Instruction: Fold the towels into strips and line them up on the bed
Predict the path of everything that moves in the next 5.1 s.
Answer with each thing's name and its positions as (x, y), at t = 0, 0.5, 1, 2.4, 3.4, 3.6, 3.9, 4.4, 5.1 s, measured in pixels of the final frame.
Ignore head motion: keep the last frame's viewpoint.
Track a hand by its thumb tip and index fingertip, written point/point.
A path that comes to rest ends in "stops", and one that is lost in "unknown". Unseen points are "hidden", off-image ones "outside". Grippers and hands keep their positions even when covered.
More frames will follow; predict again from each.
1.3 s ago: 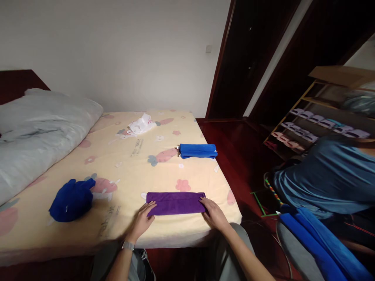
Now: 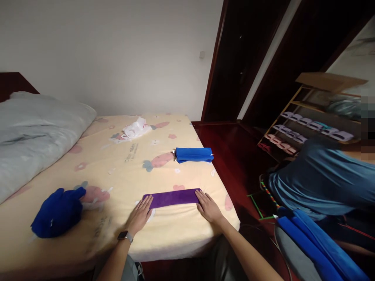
purple towel: (173, 197) (173, 199) (173, 198) (198, 162) stops
blue towel: (58, 213) (58, 213) (58, 213) (58, 213) (59, 210) (59, 210) (82, 201) (169, 232) outside
left hand: (151, 209)/(154, 197) (140, 209)/(144, 202) (143, 202)/(143, 207) (141, 202)/(142, 206) (75, 215)/(63, 219) (71, 214)/(69, 224) (86, 196)/(84, 204) (187, 263)/(187, 268) unknown
right hand: (199, 203)/(195, 192) (202, 196)/(201, 191) (194, 188)/(194, 193) (217, 160)/(217, 160) (234, 221)/(233, 219) (232, 226)/(232, 225) (226, 225)/(225, 225) (185, 250)/(183, 250) (230, 280)/(219, 263)

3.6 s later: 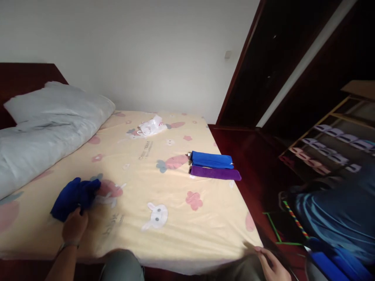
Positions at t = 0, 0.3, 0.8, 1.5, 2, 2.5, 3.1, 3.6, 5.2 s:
blue towel: (75, 198) (98, 193) (183, 243) outside outside outside (196, 236) (186, 195) (182, 223)
left hand: (85, 205)/(83, 215) (103, 191)/(100, 199) outside unknown
right hand: (258, 253)/(255, 251) (252, 252)/(248, 249) (205, 275)/(200, 272) outside outside outside (313, 229)/(299, 222) (262, 224)/(254, 219) (235, 189)/(235, 191)

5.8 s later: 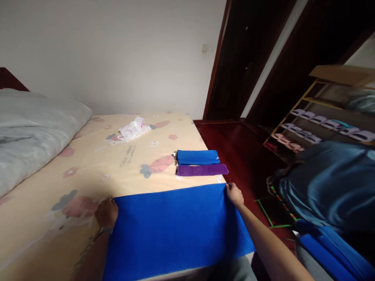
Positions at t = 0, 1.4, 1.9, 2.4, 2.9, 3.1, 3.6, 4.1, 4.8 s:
blue towel: (176, 230) (162, 229) (165, 230) (147, 240) (138, 243) (137, 240) (141, 236) outside (175, 234)
left hand: (113, 200)/(111, 198) (235, 224)/(231, 227) (227, 243)/(227, 242) (118, 269)/(120, 271) (91, 278)/outside (87, 279)/outside (82, 275)/(72, 274) outside (151, 192)/(149, 194)
right hand: (227, 184)/(228, 185) (225, 202)/(224, 206) (213, 182)/(214, 183) (142, 194)/(139, 195) (115, 204)/(113, 203) (115, 202)/(112, 202) (155, 182)/(155, 180) (280, 260)/(281, 260) (196, 190)/(195, 193)

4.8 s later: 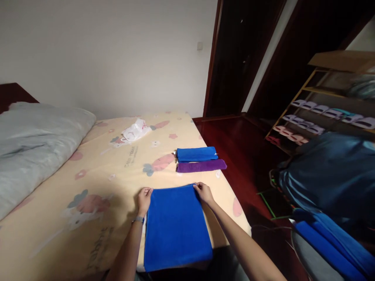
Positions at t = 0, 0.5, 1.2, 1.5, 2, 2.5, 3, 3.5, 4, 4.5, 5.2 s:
blue towel: (176, 225) (176, 226) (176, 226) (177, 228) (177, 230) (176, 234) (168, 196) (163, 159) (178, 220) (177, 212) (176, 212)
left hand: (153, 188)/(152, 190) (149, 221)/(148, 212) (149, 260)/(144, 258) (150, 261)/(142, 258) (149, 266)/(148, 267) unknown
right hand: (194, 184)/(194, 187) (236, 213)/(234, 207) (210, 254)/(211, 251) (211, 258)/(211, 249) (208, 259)/(209, 258) (210, 268)/(205, 247) (210, 182)/(205, 179) (204, 145)/(199, 145) (214, 249)/(209, 246) (210, 230)/(207, 227) (208, 222)/(205, 220)

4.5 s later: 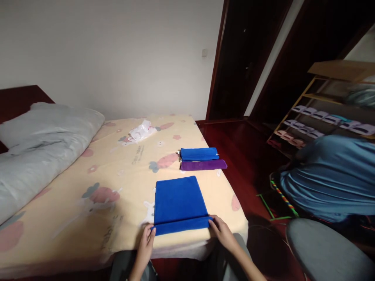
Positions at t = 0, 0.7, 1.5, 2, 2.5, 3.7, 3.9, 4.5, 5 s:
left hand: (155, 230)/(155, 228) (156, 225)/(156, 223) (151, 228)/(153, 223) (179, 237)/(180, 221) (167, 238)/(166, 220) (153, 237)/(157, 228) (153, 234)/(158, 228) (153, 228)/(155, 222) (153, 229)/(154, 217)
right hand: (210, 220)/(207, 218) (208, 214)/(206, 213) (207, 215)/(208, 217) (183, 237)/(179, 221) (198, 231)/(198, 215) (212, 227)/(203, 218) (212, 226)/(204, 217) (210, 216)/(205, 213) (212, 219)/(206, 215)

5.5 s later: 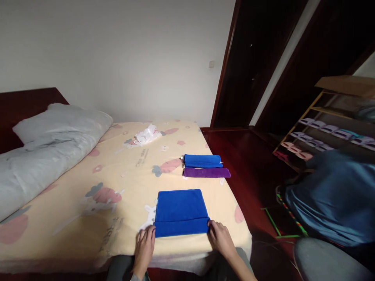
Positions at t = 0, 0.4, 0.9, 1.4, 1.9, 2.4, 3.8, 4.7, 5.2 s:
left hand: (155, 232)/(156, 226) (155, 233)/(157, 227) (152, 234)/(157, 227) (155, 234)/(159, 228) (169, 234)/(173, 222) (172, 241)/(173, 223) (155, 227)/(158, 221) (157, 230)/(156, 223) (169, 235)/(171, 223)
right hand: (212, 227)/(208, 225) (212, 227)/(209, 224) (213, 228)/(209, 225) (216, 227)/(210, 223) (201, 232)/(196, 221) (196, 237)/(195, 219) (213, 224)/(209, 219) (212, 223)/(209, 218) (205, 230)/(199, 218)

